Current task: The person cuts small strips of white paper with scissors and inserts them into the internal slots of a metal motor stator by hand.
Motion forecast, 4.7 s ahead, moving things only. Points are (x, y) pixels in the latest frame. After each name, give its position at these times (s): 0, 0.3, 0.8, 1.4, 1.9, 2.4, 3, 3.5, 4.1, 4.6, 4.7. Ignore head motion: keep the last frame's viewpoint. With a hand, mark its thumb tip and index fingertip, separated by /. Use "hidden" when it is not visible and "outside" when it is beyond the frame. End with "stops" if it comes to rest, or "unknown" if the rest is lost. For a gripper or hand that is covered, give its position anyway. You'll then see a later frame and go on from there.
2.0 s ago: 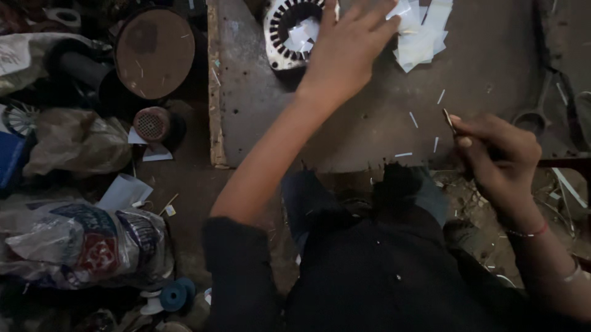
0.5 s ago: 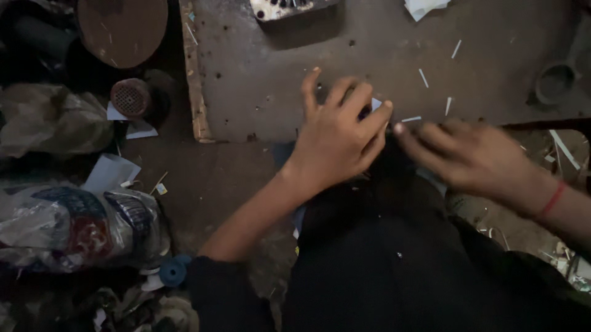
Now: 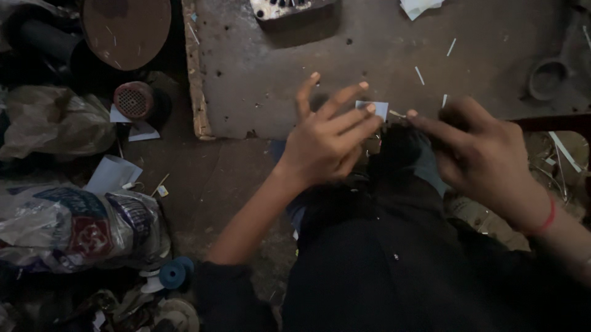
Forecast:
thin metal creasing tool: (398, 114) (394, 127) (394, 128) (456, 75) (455, 81) (457, 80) (452, 81) (460, 73) (422, 106) (397, 115) (399, 113)
small white paper piece: hidden hidden hidden outside (373, 66) (374, 81) (380, 94) (381, 91) (378, 99) (375, 106) (377, 103)
left hand: (363, 131)/(381, 120) (366, 145)/(384, 131) (378, 135)/(382, 116) outside (367, 89)/(375, 73) (369, 113)/(382, 89) (376, 123)/(392, 101) (376, 122)/(389, 103) (382, 133)/(387, 115) stops
right hand: (442, 138)/(412, 117) (443, 146)/(405, 124) (451, 137)/(408, 126) (467, 90)/(464, 79) (472, 93)/(461, 80) (469, 90)/(462, 78) (460, 92)/(458, 77) (468, 90)/(464, 76) (449, 124)/(429, 100) (446, 145)/(407, 114) (448, 149)/(407, 113)

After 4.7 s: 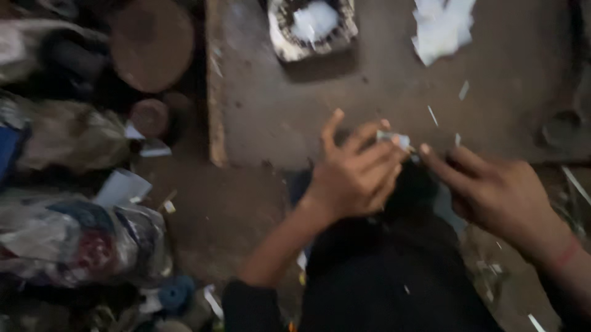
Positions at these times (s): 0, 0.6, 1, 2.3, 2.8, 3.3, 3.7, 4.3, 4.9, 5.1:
thin metal creasing tool: (414, 150) (411, 157) (406, 202) (413, 150) (416, 154) (428, 152) (481, 119) (484, 121) (422, 140) (422, 139)
small white paper piece: hidden hidden hidden hidden hidden hidden hidden (395, 37) (402, 144) (403, 142)
left hand: (395, 171)/(404, 155) (395, 169)/(403, 143) (386, 162)/(399, 150) (395, 169)/(403, 152) (398, 170)/(403, 160) (398, 174)/(403, 162) (334, 7)/outside (376, 65)/(386, 53) (399, 178)/(413, 152) (401, 178)/(421, 154)
right hand: (462, 190)/(421, 151) (455, 187)/(415, 152) (451, 224)/(415, 192) (461, 182)/(423, 150) (461, 189)/(423, 150) (472, 171)/(443, 152) (491, 135)/(486, 122) (491, 135)/(487, 121) (460, 178)/(433, 144) (461, 177)/(433, 144)

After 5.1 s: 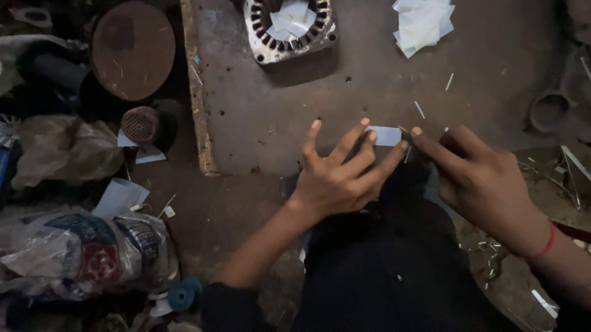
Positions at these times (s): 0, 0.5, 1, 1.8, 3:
thin metal creasing tool: (404, 130) (398, 128) (395, 185) (396, 152) (460, 109)
left hand: (385, 171)/(403, 146) (383, 156)/(389, 136) (384, 153)/(389, 145) (369, 180)/(382, 157) (352, 23)/outside
right hand: (445, 165)/(414, 135) (440, 175)/(409, 131) (436, 208)/(405, 180) (446, 180)/(404, 149) (470, 121)/(463, 106)

